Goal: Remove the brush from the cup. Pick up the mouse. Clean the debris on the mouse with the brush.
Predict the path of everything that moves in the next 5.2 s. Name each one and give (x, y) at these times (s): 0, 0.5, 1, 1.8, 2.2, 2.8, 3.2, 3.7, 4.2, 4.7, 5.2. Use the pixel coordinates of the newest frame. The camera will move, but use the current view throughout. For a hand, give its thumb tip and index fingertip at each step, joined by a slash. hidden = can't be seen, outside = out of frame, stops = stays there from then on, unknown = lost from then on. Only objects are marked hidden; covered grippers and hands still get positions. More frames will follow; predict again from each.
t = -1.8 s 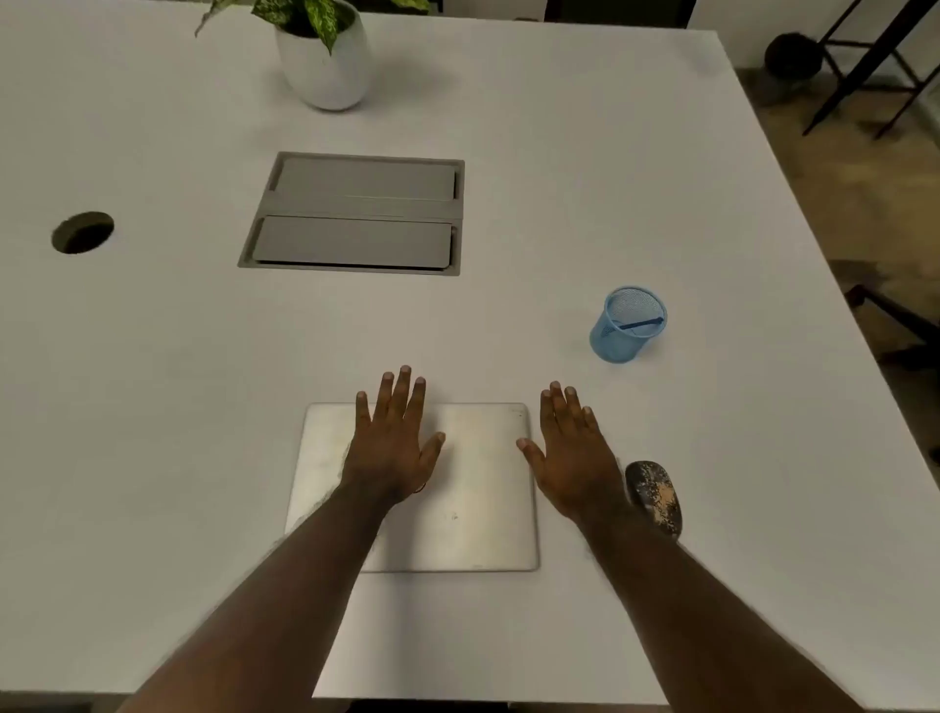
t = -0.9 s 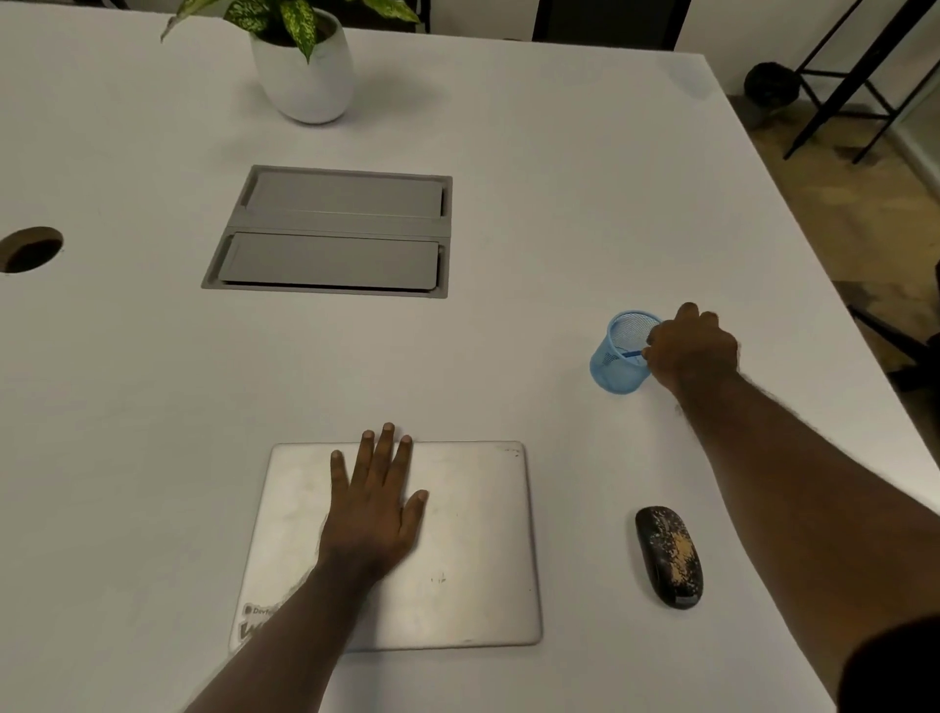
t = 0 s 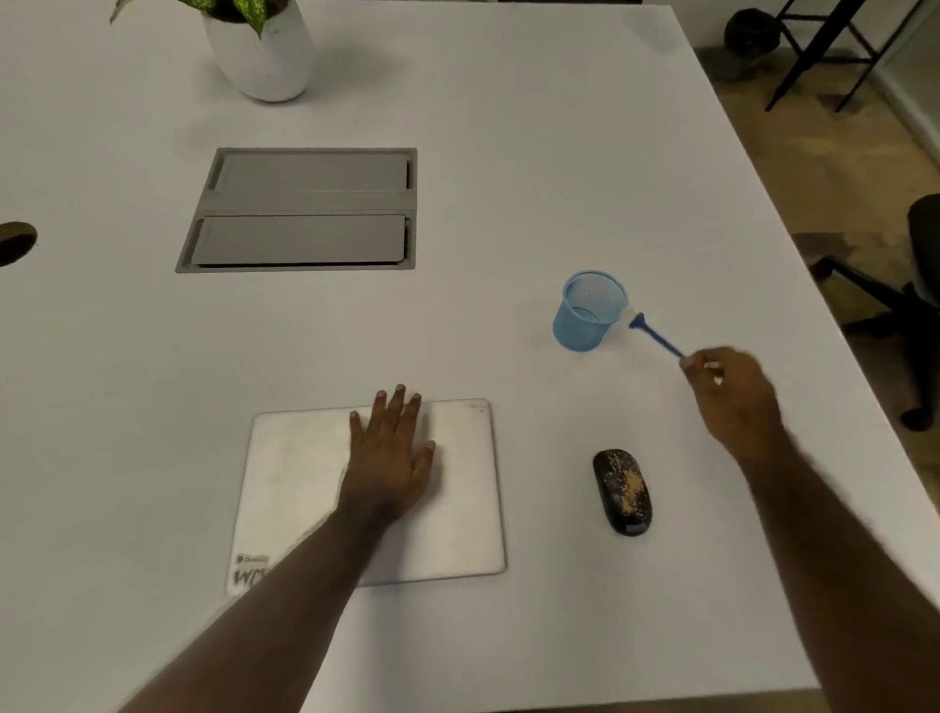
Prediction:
small blue brush: (660, 338) (658, 448) (658, 453) (846, 654) outside outside hidden hidden hidden hidden hidden
black computer mouse: (623, 491) (624, 490) (624, 491) (680, 632) outside outside outside outside outside outside outside
left hand: (427, 442)/(414, 394) (600, 498)/(605, 495) (599, 484)/(603, 483) (660, 622)/(681, 625) outside outside outside outside outside outside outside
right hand: (686, 359)/(687, 366) (668, 481)/(654, 477) (671, 483)/(651, 480) outside/(841, 702) outside outside unknown

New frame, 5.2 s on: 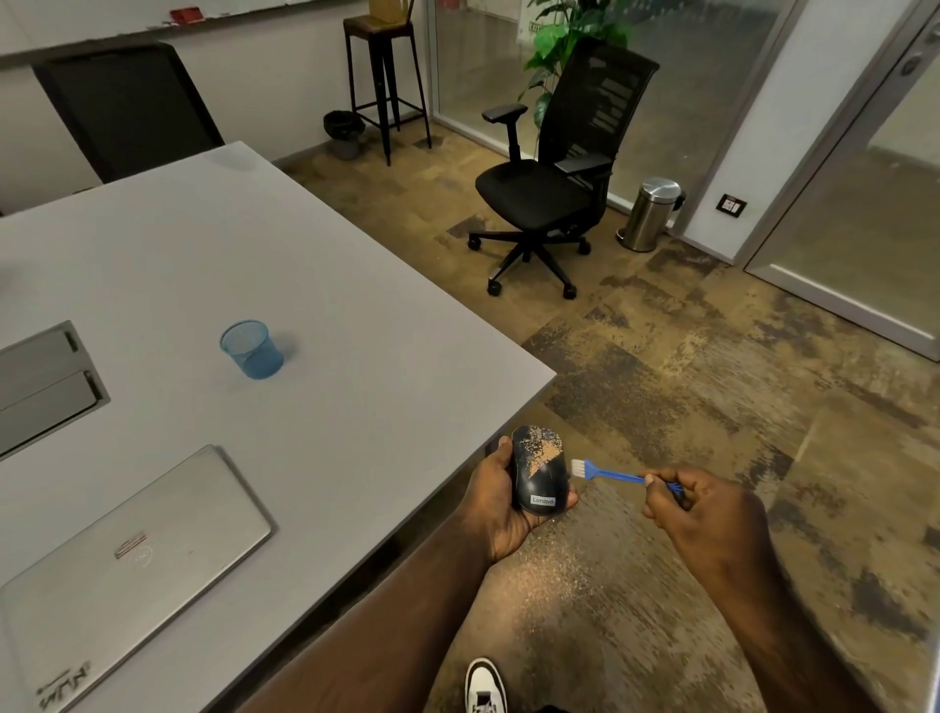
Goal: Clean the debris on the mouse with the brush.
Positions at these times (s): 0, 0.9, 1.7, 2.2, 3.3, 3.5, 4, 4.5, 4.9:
small blue brush: (621, 476) (632, 452) (639, 454) (637, 458) (600, 455) (610, 441) (626, 439) (585, 484) (601, 461)
black computer mouse: (540, 469) (550, 473) (551, 480) (550, 483) (553, 491) (554, 493) (556, 495) (551, 487) (550, 490)
left hand: (507, 442)/(551, 454) (521, 448)/(563, 460) (524, 452)/(570, 470) (523, 456)/(568, 476) (528, 461)/(573, 480) (530, 462)/(571, 478) (532, 462)/(570, 481) (525, 457)/(569, 478) (525, 459)/(567, 479)
right hand: (647, 481)/(636, 477) (659, 460)/(648, 453) (666, 460)/(657, 456) (662, 459)/(654, 455) (632, 451)/(624, 455) (642, 436)/(632, 441) (652, 433)/(643, 439) (616, 470)/(608, 475) (633, 459)/(621, 459)

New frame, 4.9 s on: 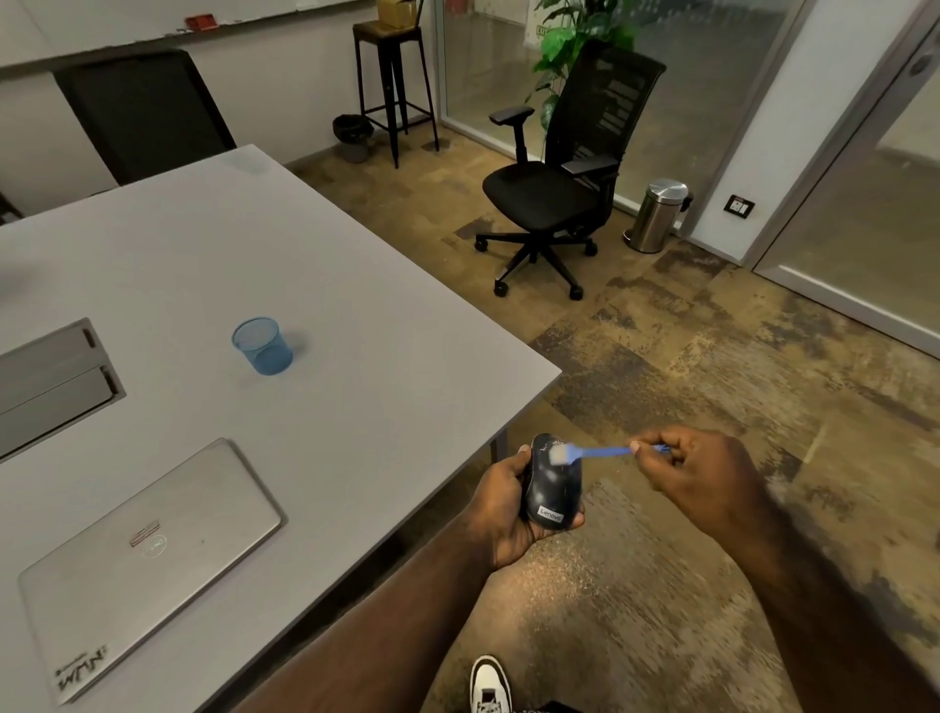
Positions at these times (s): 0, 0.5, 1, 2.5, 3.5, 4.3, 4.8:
small blue brush: (604, 451) (600, 463) (629, 439) (597, 442) (600, 447) (596, 446) (608, 429)
right hand: (635, 449)/(624, 449) (635, 449)/(628, 455) (664, 435)/(653, 435) (625, 434)/(618, 439) (626, 439)/(614, 436) (622, 442)/(611, 444) (637, 431)/(621, 418)

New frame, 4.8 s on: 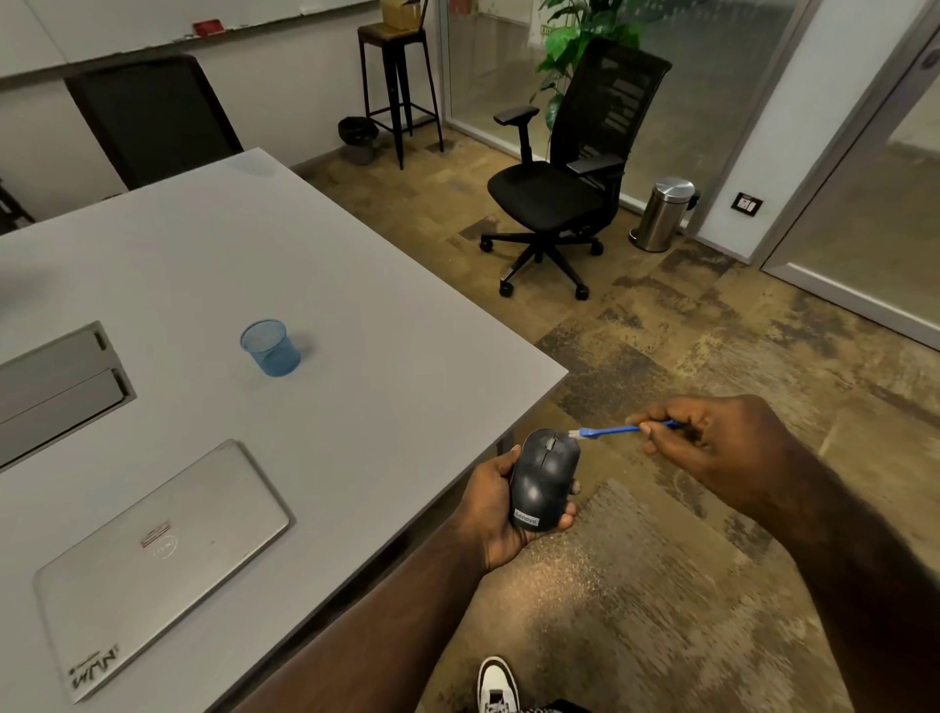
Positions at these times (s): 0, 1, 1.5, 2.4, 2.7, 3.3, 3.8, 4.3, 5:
small blue brush: (617, 429) (573, 457) (587, 433) (609, 422) (611, 420) (592, 429) (570, 501) (599, 446) (581, 466)
black computer mouse: (543, 481) (544, 479) (549, 477) (542, 470) (545, 472) (551, 477) (541, 471) (536, 473) (525, 467)
left hand: (524, 453)/(577, 474) (521, 451)/(573, 476) (523, 446)/(568, 471) (517, 442)/(569, 462) (520, 443)/(572, 462) (528, 447)/(570, 467) (516, 447)/(557, 458) (510, 448)/(551, 458) (508, 440)/(552, 449)
right hand: (646, 431)/(629, 419) (598, 447)/(585, 440) (608, 429)/(598, 420) (631, 423)/(619, 419) (634, 418)/(622, 414) (617, 427)/(603, 425) (592, 492)/(583, 499) (625, 452)/(611, 444) (609, 459)/(596, 456)

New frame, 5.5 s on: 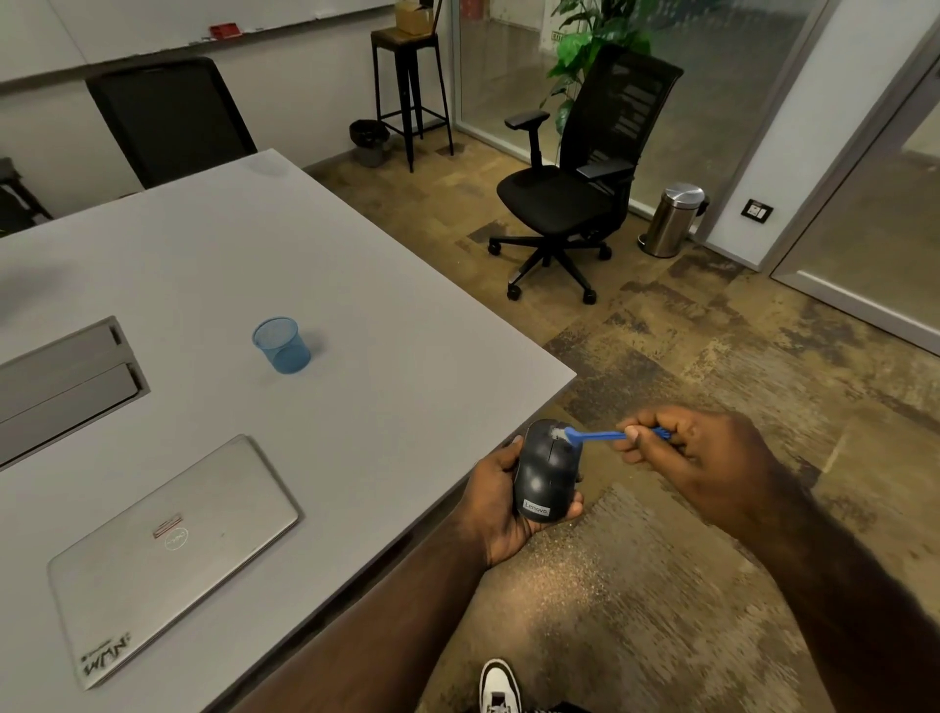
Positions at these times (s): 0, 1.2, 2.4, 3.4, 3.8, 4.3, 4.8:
small blue brush: (604, 435) (590, 446) (583, 465) (600, 425) (590, 438) (591, 445) (596, 427)
black computer mouse: (546, 470) (541, 467) (545, 467) (539, 474) (536, 473) (539, 479) (526, 465)
left hand: (525, 445)/(576, 464) (517, 439)/(562, 455) (529, 440)/(558, 451) (522, 444)/(564, 462) (518, 445)/(560, 463) (521, 450)/(564, 465) (510, 444)/(559, 452)
right hand: (633, 432)/(618, 428) (616, 444)/(602, 442) (609, 461)/(598, 460) (630, 422)/(616, 416) (619, 431)/(603, 427) (622, 432)/(605, 430) (630, 424)/(615, 415)

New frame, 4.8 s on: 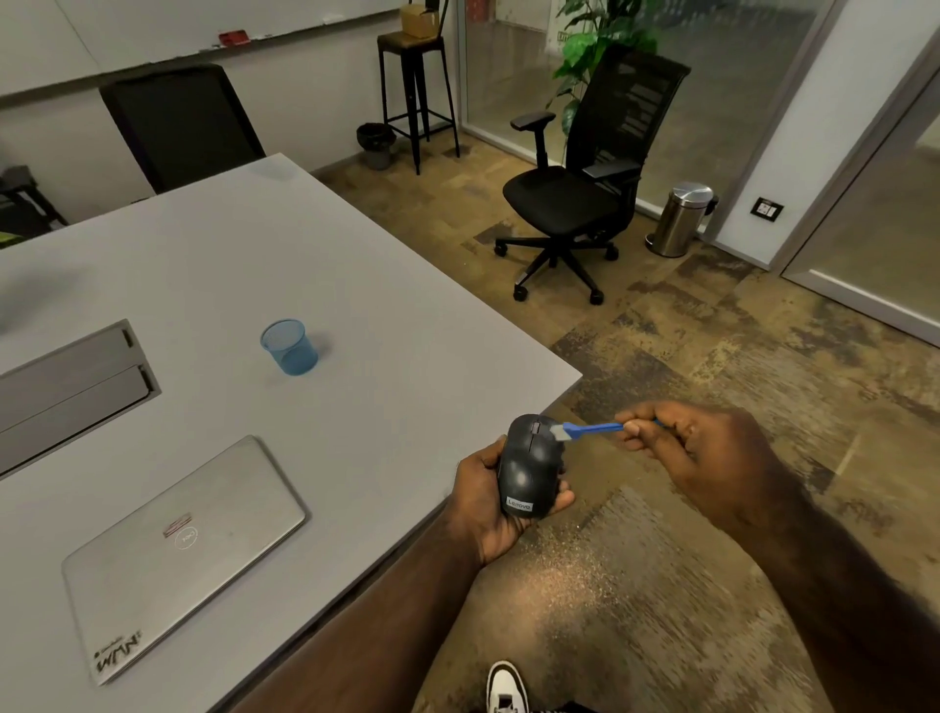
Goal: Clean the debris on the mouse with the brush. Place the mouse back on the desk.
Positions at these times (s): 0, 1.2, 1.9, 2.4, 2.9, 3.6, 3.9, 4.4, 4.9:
small blue brush: (599, 428) (595, 412) (573, 405) (536, 363) (398, 380) (362, 397) (366, 410) (368, 419) (362, 402)
black computer mouse: (530, 466) (530, 456) (528, 460) (475, 459) (375, 435) (347, 422) (352, 432) (354, 439) (345, 435)
left hand: (514, 445)/(563, 453) (510, 433)/(556, 440) (506, 437)/(549, 442) (465, 429)/(492, 437) (365, 428)/(371, 428) (338, 423)/(339, 424) (343, 433)/(345, 435) (347, 437)/(346, 442) (305, 449)/(306, 442)
right hand: (633, 425)/(618, 416) (625, 407)/(613, 400) (596, 401)/(586, 397) (555, 365)/(549, 351) (417, 390)/(414, 391) (369, 403)/(372, 405) (378, 411)/(379, 416) (380, 419)/(380, 422) (373, 402)/(374, 401)

